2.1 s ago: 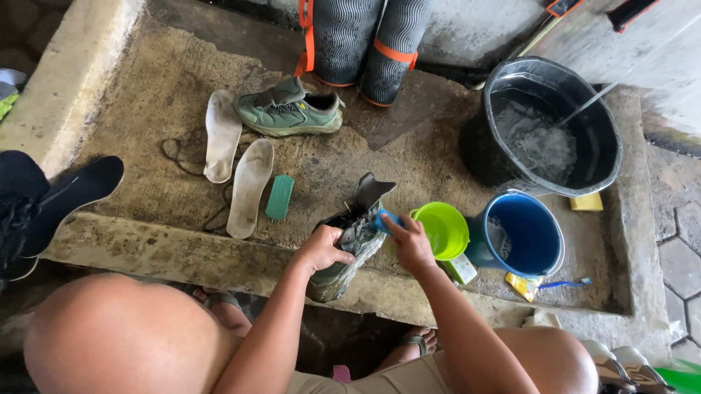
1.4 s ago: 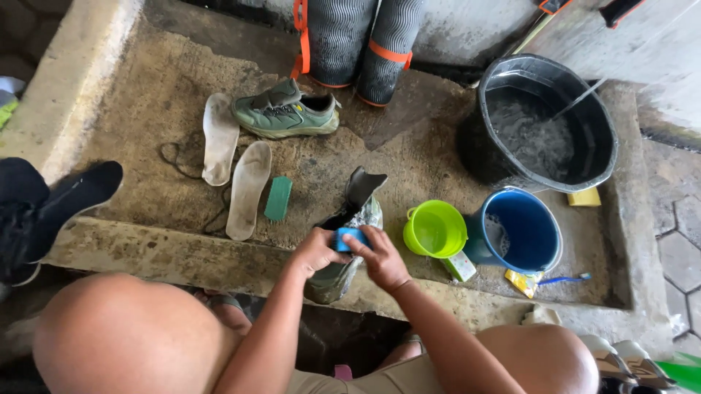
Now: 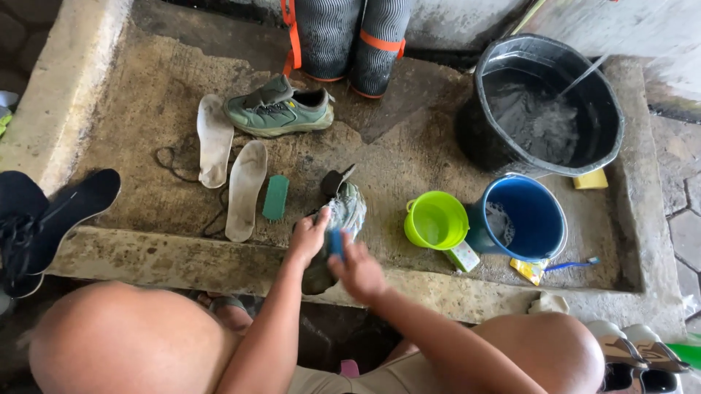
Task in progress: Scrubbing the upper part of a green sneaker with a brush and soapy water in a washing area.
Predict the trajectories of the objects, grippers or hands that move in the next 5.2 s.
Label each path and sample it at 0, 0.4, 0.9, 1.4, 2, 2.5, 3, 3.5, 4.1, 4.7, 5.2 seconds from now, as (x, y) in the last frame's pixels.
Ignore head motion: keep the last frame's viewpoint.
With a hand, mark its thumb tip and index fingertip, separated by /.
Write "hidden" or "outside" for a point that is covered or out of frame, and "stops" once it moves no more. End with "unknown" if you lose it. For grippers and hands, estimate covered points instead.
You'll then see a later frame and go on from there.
green sneaker: (335, 230) (336, 224) (343, 244) (341, 233) (331, 240) (328, 242) (332, 213) (350, 209) (358, 202) (358, 203) (350, 201)
blue scrub brush: (336, 243) (339, 235) (357, 223) (330, 245) (359, 225) (350, 230) (382, 222) (363, 237) (424, 194) (394, 211) (383, 203)
left hand: (332, 211)/(329, 232) (337, 215)/(330, 226) (346, 212)/(343, 241) (328, 209)/(330, 238) (314, 209)/(320, 236) (343, 258)/(324, 255) (352, 219)/(365, 234) (339, 208)/(362, 216) (364, 199)/(371, 205) (372, 201)/(373, 202) (363, 197)/(368, 203)
right hand: (332, 260)/(343, 231) (334, 252)/(347, 226) (351, 234)/(363, 219) (328, 255)/(340, 232) (345, 247)/(351, 219) (344, 245)/(350, 219) (366, 243)/(372, 216) (357, 252)/(358, 221) (404, 208)/(429, 182) (385, 228)/(409, 200) (377, 223)/(388, 197)

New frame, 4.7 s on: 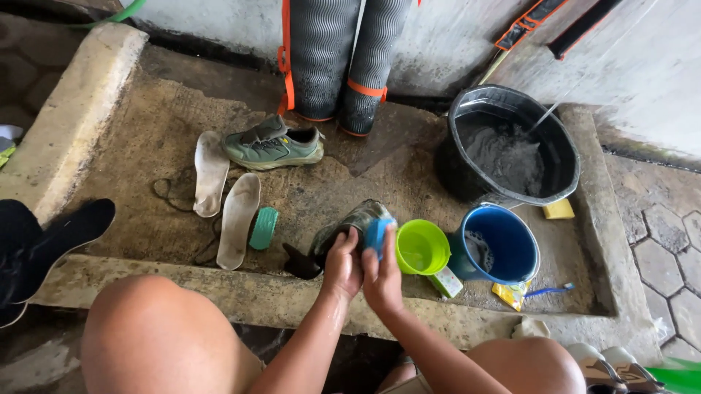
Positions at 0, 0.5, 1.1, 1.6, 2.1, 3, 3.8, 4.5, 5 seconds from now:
green sneaker: (345, 228) (338, 225) (344, 241) (322, 244) (324, 233) (323, 234) (360, 244) (338, 242) (336, 245)
blue scrub brush: (379, 233) (369, 226) (477, 245) (471, 221) (340, 253) (355, 271) (396, 227) (313, 236) (316, 232)
left hand: (358, 225)/(359, 226) (350, 221)/(354, 227) (360, 275)/(339, 270) (333, 257)/(310, 256) (331, 245)/(320, 258) (338, 249)/(335, 265) (340, 226)/(343, 253) (293, 219)/(308, 226) (294, 229)/(303, 231)
right hand: (370, 249)/(392, 223) (363, 245)/(373, 221) (474, 257)/(483, 260) (460, 223)/(466, 232) (333, 265)/(342, 240) (346, 282)/(359, 249) (388, 235)/(412, 215) (308, 255)/(308, 228) (314, 251)/(312, 231)

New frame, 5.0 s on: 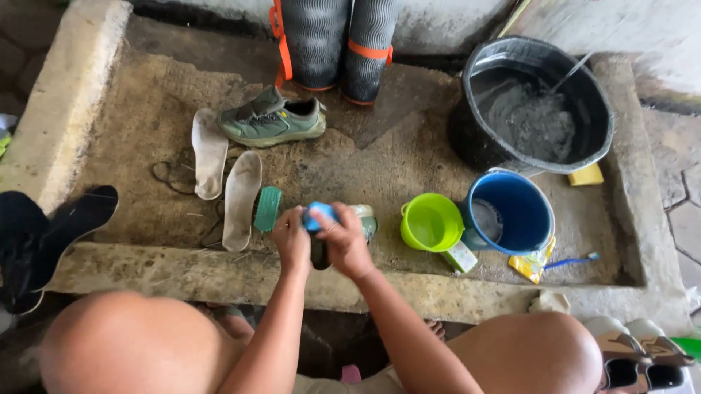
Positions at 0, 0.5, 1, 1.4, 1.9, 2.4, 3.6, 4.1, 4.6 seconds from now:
green sneaker: (342, 228) (321, 242) (327, 241) (325, 242) (320, 238) (333, 227) (330, 228) (341, 229) (317, 243)
blue scrub brush: (319, 216) (354, 219) (362, 207) (363, 212) (326, 226) (302, 238) (318, 225) (296, 227) (336, 215)
left hand: (297, 214)/(306, 215) (292, 221)/(295, 221) (296, 229)/(297, 235) (289, 232)/(290, 237) (288, 223)/(290, 229) (283, 223)/(290, 228) (283, 223)/(288, 228) (280, 230)/(286, 236) (287, 227)/(290, 231)
right hand: (318, 236)/(314, 215) (346, 226)/(342, 208) (353, 216)/(352, 210) (354, 224)/(354, 214) (331, 226)/(330, 222) (309, 249)/(306, 230) (326, 235)/(325, 217) (301, 240)/(294, 221) (335, 229)/(330, 215)

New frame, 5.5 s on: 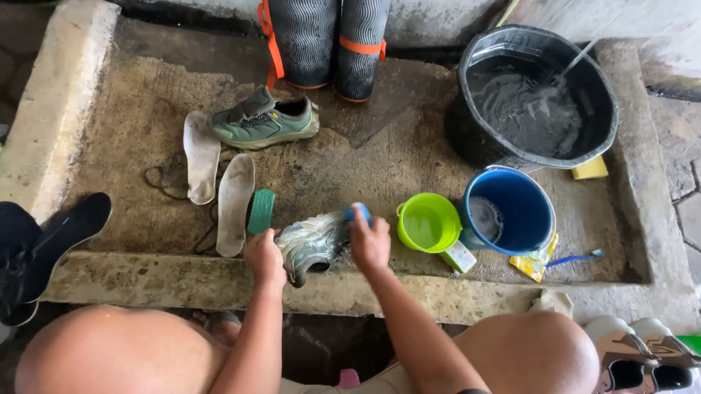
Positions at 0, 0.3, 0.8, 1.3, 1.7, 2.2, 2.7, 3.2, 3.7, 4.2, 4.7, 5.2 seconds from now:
green sneaker: (313, 243) (316, 235) (315, 231) (318, 232) (317, 237) (320, 244) (327, 241) (316, 244) (313, 245) (334, 229) (338, 231) (339, 256)
blue scrub brush: (357, 213) (319, 228) (344, 226) (361, 215) (343, 216) (358, 213) (368, 208) (353, 207) (336, 217) (300, 227) (284, 238) (385, 217)
left hand: (278, 233)/(281, 236) (271, 232)/(277, 235) (268, 225)/(273, 234) (267, 228)/(274, 237) (278, 225)/(281, 228) (284, 226)/(285, 231) (294, 222)/(292, 225) (292, 224)/(290, 226) (279, 235)/(296, 227) (295, 225)/(295, 221) (292, 220)/(293, 224) (334, 248)/(312, 236)
right hand: (341, 214)/(350, 219) (319, 241)/(321, 222) (336, 239)/(343, 220) (349, 225)/(357, 210) (338, 225)/(342, 206) (356, 216)/(361, 198) (364, 220)/(361, 205) (349, 220)/(349, 204) (329, 229)/(323, 212) (308, 240)/(298, 226) (310, 232)/(301, 220) (382, 225)/(391, 216)

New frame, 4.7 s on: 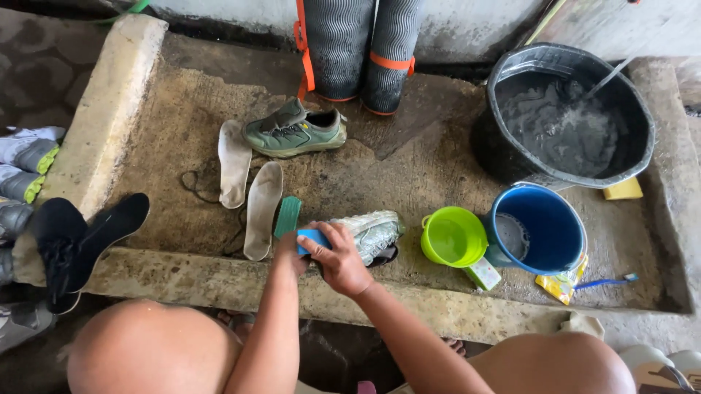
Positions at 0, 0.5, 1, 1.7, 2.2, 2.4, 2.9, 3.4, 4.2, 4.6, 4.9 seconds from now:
green sneaker: (361, 236) (362, 261) (381, 211) (387, 228) (381, 223) (373, 223) (353, 221) (359, 225) (336, 225) (342, 227) (374, 239)
blue scrub brush: (311, 240) (408, 224) (419, 205) (520, 214) (498, 213) (483, 172) (359, 230) (349, 217) (361, 242) (355, 235) (341, 212)
left hand: (318, 223)/(318, 227) (359, 253)/(336, 240) (371, 213)/(342, 180) (367, 182)/(371, 188) (356, 182)/(359, 188) (343, 187)/(348, 191) (313, 189)/(331, 193) (310, 193)/(326, 198) (289, 201)/(300, 202) (308, 198)/(310, 196) (327, 203)/(330, 200)
right hand: (336, 235)/(328, 223) (405, 232)/(415, 224) (380, 210)/(425, 194) (519, 215)/(520, 224) (486, 214)/(493, 213) (467, 189)/(477, 165) (355, 243)/(362, 221) (344, 232)/(348, 210) (356, 254)/(356, 237) (352, 247)/(354, 230) (339, 227)/(347, 206)

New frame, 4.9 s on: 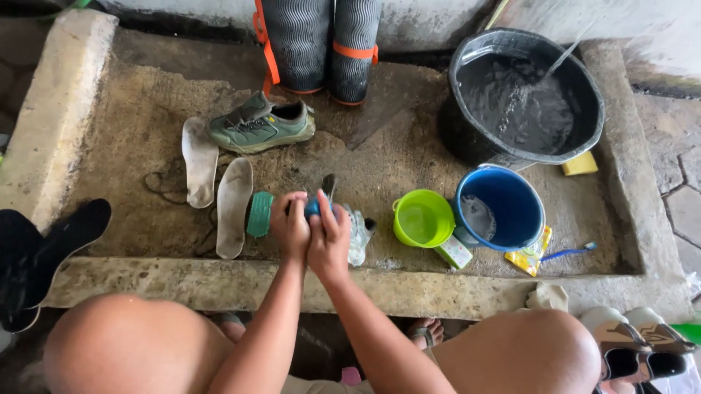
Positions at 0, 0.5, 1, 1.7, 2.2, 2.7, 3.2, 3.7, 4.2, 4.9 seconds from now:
green sneaker: (350, 230) (353, 229) (351, 228) (343, 225) (334, 228) (336, 227) (332, 223) (335, 241) (333, 252) (320, 247)
blue scrub brush: (317, 206) (311, 197) (314, 202) (388, 181) (384, 204) (354, 219) (353, 215) (337, 197) (309, 198) (347, 224)
left hand: (301, 198)/(304, 194) (300, 192)/(309, 192) (296, 192)/(310, 195) (326, 190)/(314, 176) (309, 202)/(306, 189) (327, 190)/(320, 186) (304, 186)/(320, 184) (315, 193)/(328, 197) (307, 206)/(313, 202) (298, 203)/(306, 202)
right hand: (316, 221)/(322, 200) (307, 216)/(315, 190) (304, 217)/(310, 193) (381, 187)/(395, 167) (380, 210)/(389, 193) (357, 223)/(359, 208) (350, 224)/(350, 203) (336, 215)/(331, 194) (312, 220)/(305, 199) (349, 226)/(345, 208)

